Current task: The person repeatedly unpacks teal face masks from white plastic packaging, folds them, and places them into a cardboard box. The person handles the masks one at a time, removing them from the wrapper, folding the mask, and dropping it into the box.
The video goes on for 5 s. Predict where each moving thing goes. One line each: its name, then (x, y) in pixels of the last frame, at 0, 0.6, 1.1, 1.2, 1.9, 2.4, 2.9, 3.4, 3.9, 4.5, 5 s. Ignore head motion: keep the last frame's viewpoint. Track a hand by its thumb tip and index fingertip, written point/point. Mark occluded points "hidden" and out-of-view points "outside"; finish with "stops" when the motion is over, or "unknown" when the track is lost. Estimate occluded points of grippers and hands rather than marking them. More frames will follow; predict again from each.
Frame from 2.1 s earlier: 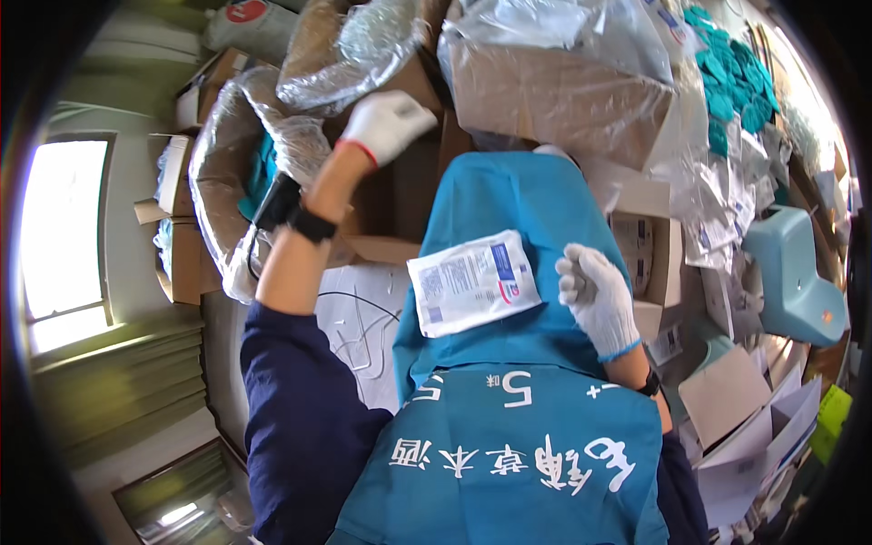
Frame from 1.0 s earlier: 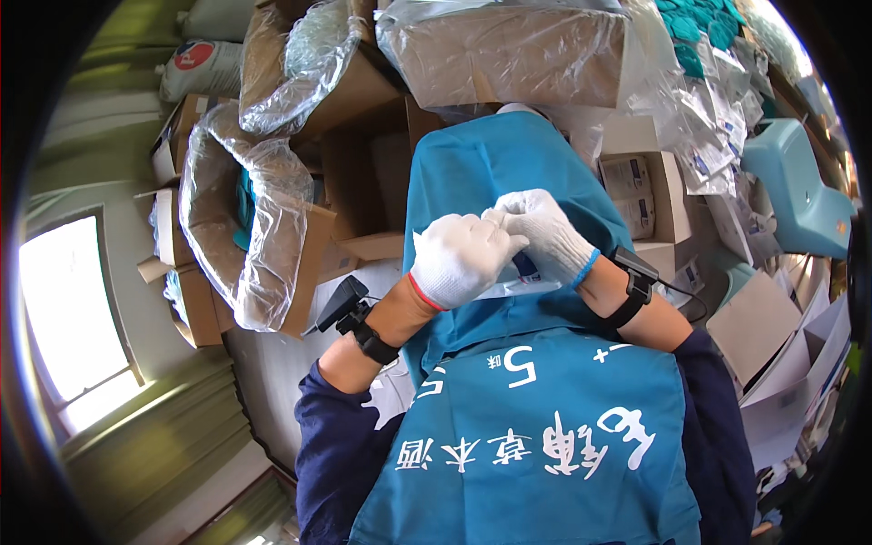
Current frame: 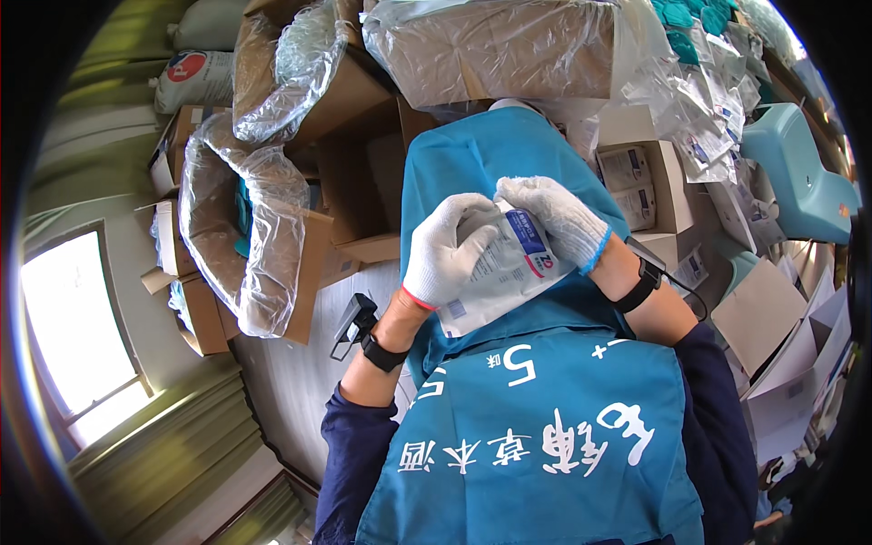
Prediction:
white plastic mask wrapper: (501, 270) (505, 281) (504, 275) (503, 275) (501, 285) (526, 237) (522, 228) (538, 246) (535, 286) (561, 247) outside
teal face mask: hidden hidden hidden hidden hidden (526, 221) (509, 217) hidden hidden (342, 187) (417, 209)
left hand: (490, 236)/(487, 206) (490, 231)/(487, 223) (496, 228)/(487, 222) (498, 228)/(493, 227) (480, 252)/(490, 255) (420, 259)/(435, 238) (500, 236)/(506, 223) (542, 264)/(524, 267) (531, 263)/(539, 233) (320, 193)/(318, 175) (388, 217)/(373, 179)
right hand: (503, 183)/(499, 203) (495, 210)/(498, 225) (501, 203)/(505, 208) (502, 203)/(505, 206) (502, 211)/(503, 215) (573, 148)/(572, 155) (544, 167)/(545, 171) (545, 179)/(542, 182) (529, 181)/(530, 179) (568, 194)/(567, 179) outside

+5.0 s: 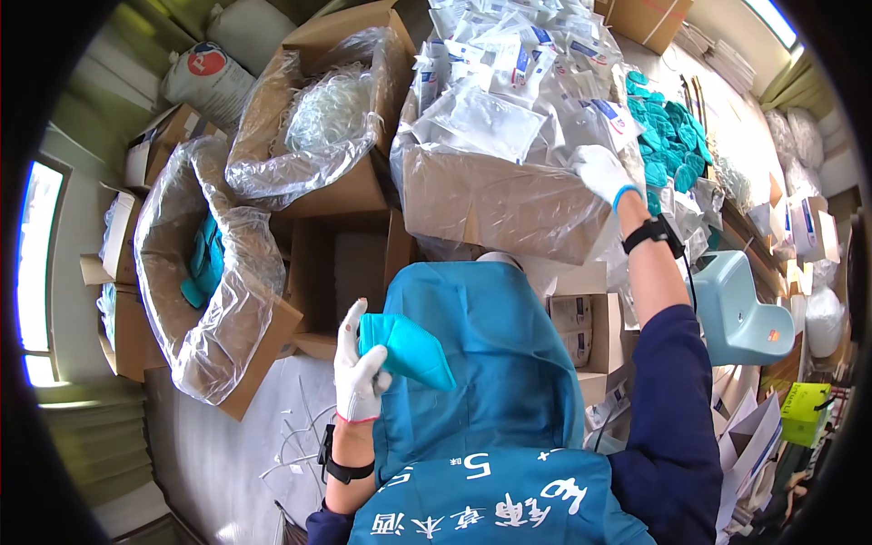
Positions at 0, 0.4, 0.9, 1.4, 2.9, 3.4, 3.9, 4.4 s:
white plastic mask wrapper: (599, 131) (583, 132) (585, 141) hidden hidden hidden hidden hidden
teal face mask: (406, 349) (411, 337) (444, 303) (436, 316) (475, 343) (502, 345) (411, 310) (461, 367)
white elastic mask straps: hidden hidden hidden hidden (535, 235) (497, 299) (449, 374) (515, 256)
left hand: (380, 352)/(366, 306) (387, 335)/(372, 303) (417, 312)/(416, 296) (421, 330)/(428, 319) (496, 373)/(492, 342) (460, 348)/(481, 398) (414, 314)/(417, 308) (485, 375)/(488, 360)
right hand: (581, 161)/(580, 160) (562, 175)/(567, 176) (570, 237)/(551, 227) (464, 338)/(456, 309) (537, 223)/(541, 242) (486, 334)/(453, 332) (459, 336)/(454, 356) (524, 248)/(520, 258)

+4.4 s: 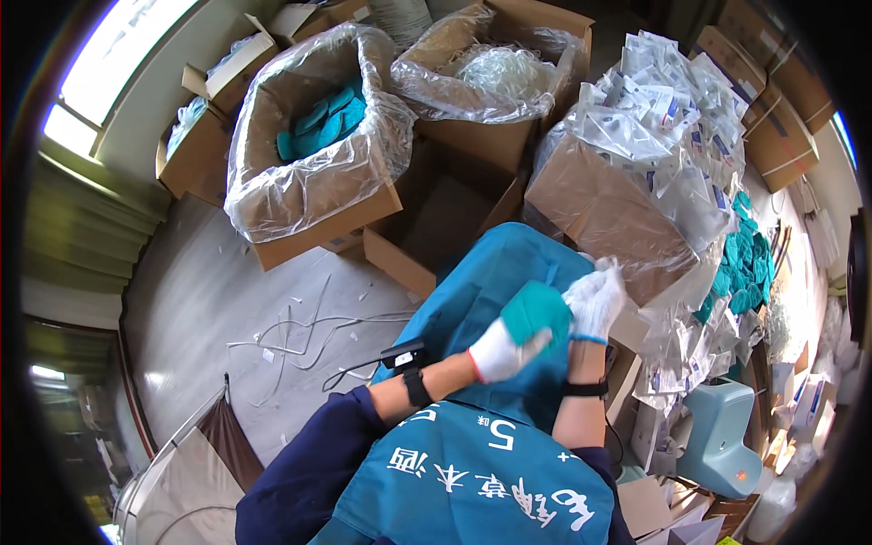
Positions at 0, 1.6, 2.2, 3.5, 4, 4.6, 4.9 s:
white elastic mask straps: (604, 267) (577, 313) (584, 319) (512, 440) (545, 310) (534, 34) hidden
left hand: (552, 333)/(560, 322) (567, 315)/(569, 338) (557, 293)/(544, 324) (472, 419)/(457, 416) (523, 299)/(530, 254) (510, 53)/(492, 16) (534, 171)/(523, 157)
right hand: (613, 266)/(607, 270) (627, 273)/(612, 272) (653, 288)/(644, 287) (543, 459)/(556, 476) (590, 306)/(570, 311) (605, 343)/(582, 335) (617, 375)/(608, 370)

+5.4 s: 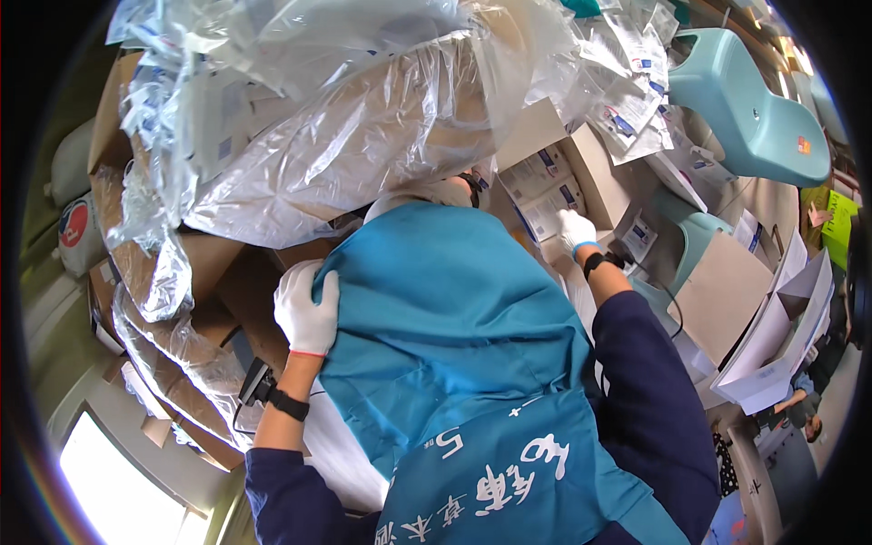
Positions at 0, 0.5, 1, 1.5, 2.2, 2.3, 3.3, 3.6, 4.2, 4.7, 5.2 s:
stack of white mask packets: hidden hidden hidden (558, 180) (382, 469) stops
white plastic mask wrapper: hidden hidden hidden (560, 169) (387, 381) (388, 382) (423, 414) (433, 416) (451, 417) (402, 496) (424, 481)
teal face mask: hidden hidden hidden hidden hidden hidden hidden hidden (482, 416) (403, 488) (409, 478)
left hand: (331, 277)/(322, 268) (327, 281)/(321, 269) (329, 274)/(321, 262) (324, 266)/(320, 264) (334, 352)/(335, 333) (349, 360)/(341, 339) (399, 396)/(397, 386) (410, 386)/(414, 379) (461, 494)/(467, 500) (343, 511)/(346, 500) (412, 502)/(392, 501)
right hand: (562, 222)/(560, 213) (546, 206)/(541, 195) (547, 201)/(546, 200) (593, 173)/(592, 158) (385, 334)/(371, 313) (390, 335)/(376, 313) (405, 393)/(400, 383) (412, 404)/(411, 407) (394, 343)/(403, 328) (426, 474)/(404, 458) (427, 452)/(416, 457)

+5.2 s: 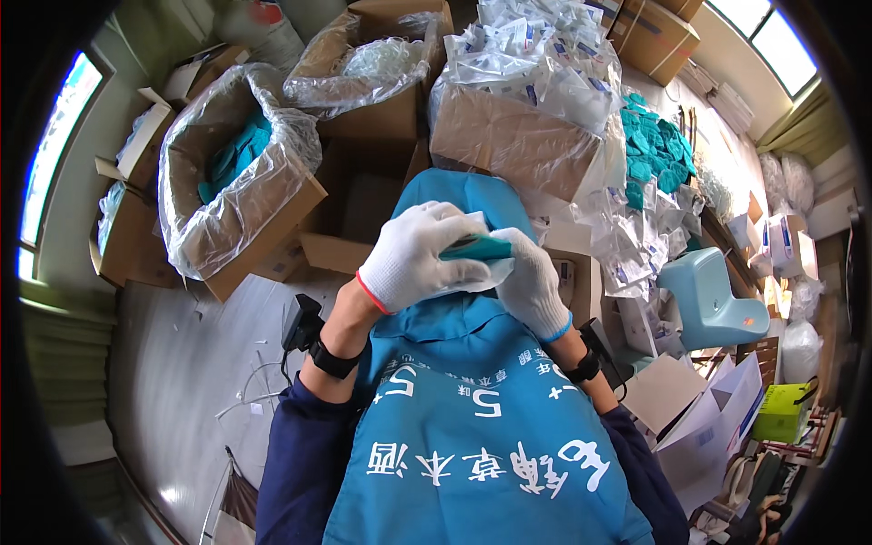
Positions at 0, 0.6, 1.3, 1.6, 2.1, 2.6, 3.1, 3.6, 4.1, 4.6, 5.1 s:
white plastic mask wrapper: (480, 266) (531, 319) (500, 297) (486, 308) (492, 300) (531, 294) (509, 308) (619, 239) hidden hidden hidden
teal face mask: (477, 249) (368, 243) (425, 293) (408, 293) (409, 306) (411, 322) (428, 296) (364, 271) (442, 269) (418, 282) (470, 215)
white plastic mask wrapper: (442, 252) (442, 252) (488, 270) (487, 283) (494, 291) (486, 294) (488, 248) (561, 209) hidden hidden hidden
teal face mask: hidden hidden hidden hidden hidden (453, 272) (465, 258) (371, 172) (457, 184) (423, 263) (471, 206)
white elastic mask straps: hidden (308, 210) (388, 246) (389, 243) (394, 253) (410, 222) (426, 192) (373, 258) hidden hidden hidden
left hand: (473, 258)/(472, 231) (409, 176)/(395, 178) (470, 252)/(476, 247) (455, 267)/(466, 263) (486, 293)/(489, 293) (445, 276)/(443, 266) (431, 240)/(442, 234) (323, 191)/(333, 184) (394, 190)/(412, 193) (344, 202)/(394, 222) (426, 208)/(436, 214)
right hand: (486, 262)/(488, 246) (531, 302)/(535, 306) (505, 254)/(502, 239) (494, 268)/(492, 259) (481, 242)/(480, 256) (509, 239)/(492, 226) (492, 250)/(480, 252) (624, 216)/(627, 194) (508, 225)/(511, 185) (432, 284)/(418, 254) (471, 229)/(470, 201)

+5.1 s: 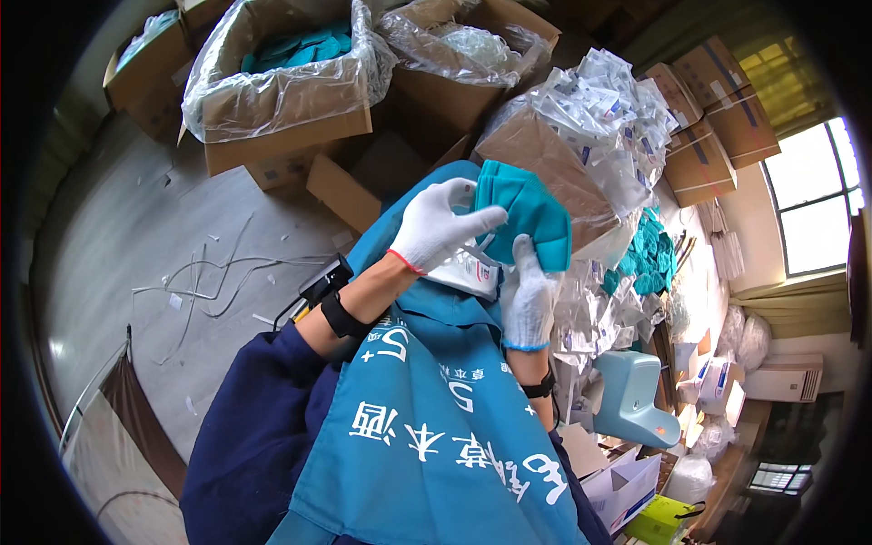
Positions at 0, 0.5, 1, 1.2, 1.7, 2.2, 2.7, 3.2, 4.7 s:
teal face mask: (519, 222) (491, 202) (487, 225) (484, 211) (512, 205) (501, 206) (479, 190) (474, 198) (477, 255)
teal face mask: (525, 215) (497, 195) (491, 219) (488, 205) (514, 198) (501, 200) (480, 184) (479, 193) (487, 250)
white elastic mask straps: hidden (497, 279) (549, 190) (553, 172) (562, 173) (552, 177) (503, 226) (425, 270) hidden
left hand: (490, 195)/(484, 205) (471, 184)/(482, 191) (511, 241)/(511, 255) (506, 231)/(497, 261) (510, 230)/(484, 260) (478, 236)/(451, 257) (468, 176)/(478, 179) (485, 162)/(473, 180) (510, 229)/(515, 247)
right hand: (516, 234)/(525, 211) (539, 238)/(513, 244) (562, 192)/(552, 179) (566, 175)/(548, 158) (573, 153)/(571, 154) (565, 155)/(554, 159) (514, 235)/(499, 246) (442, 254)/(436, 255) (517, 262)/(512, 251)

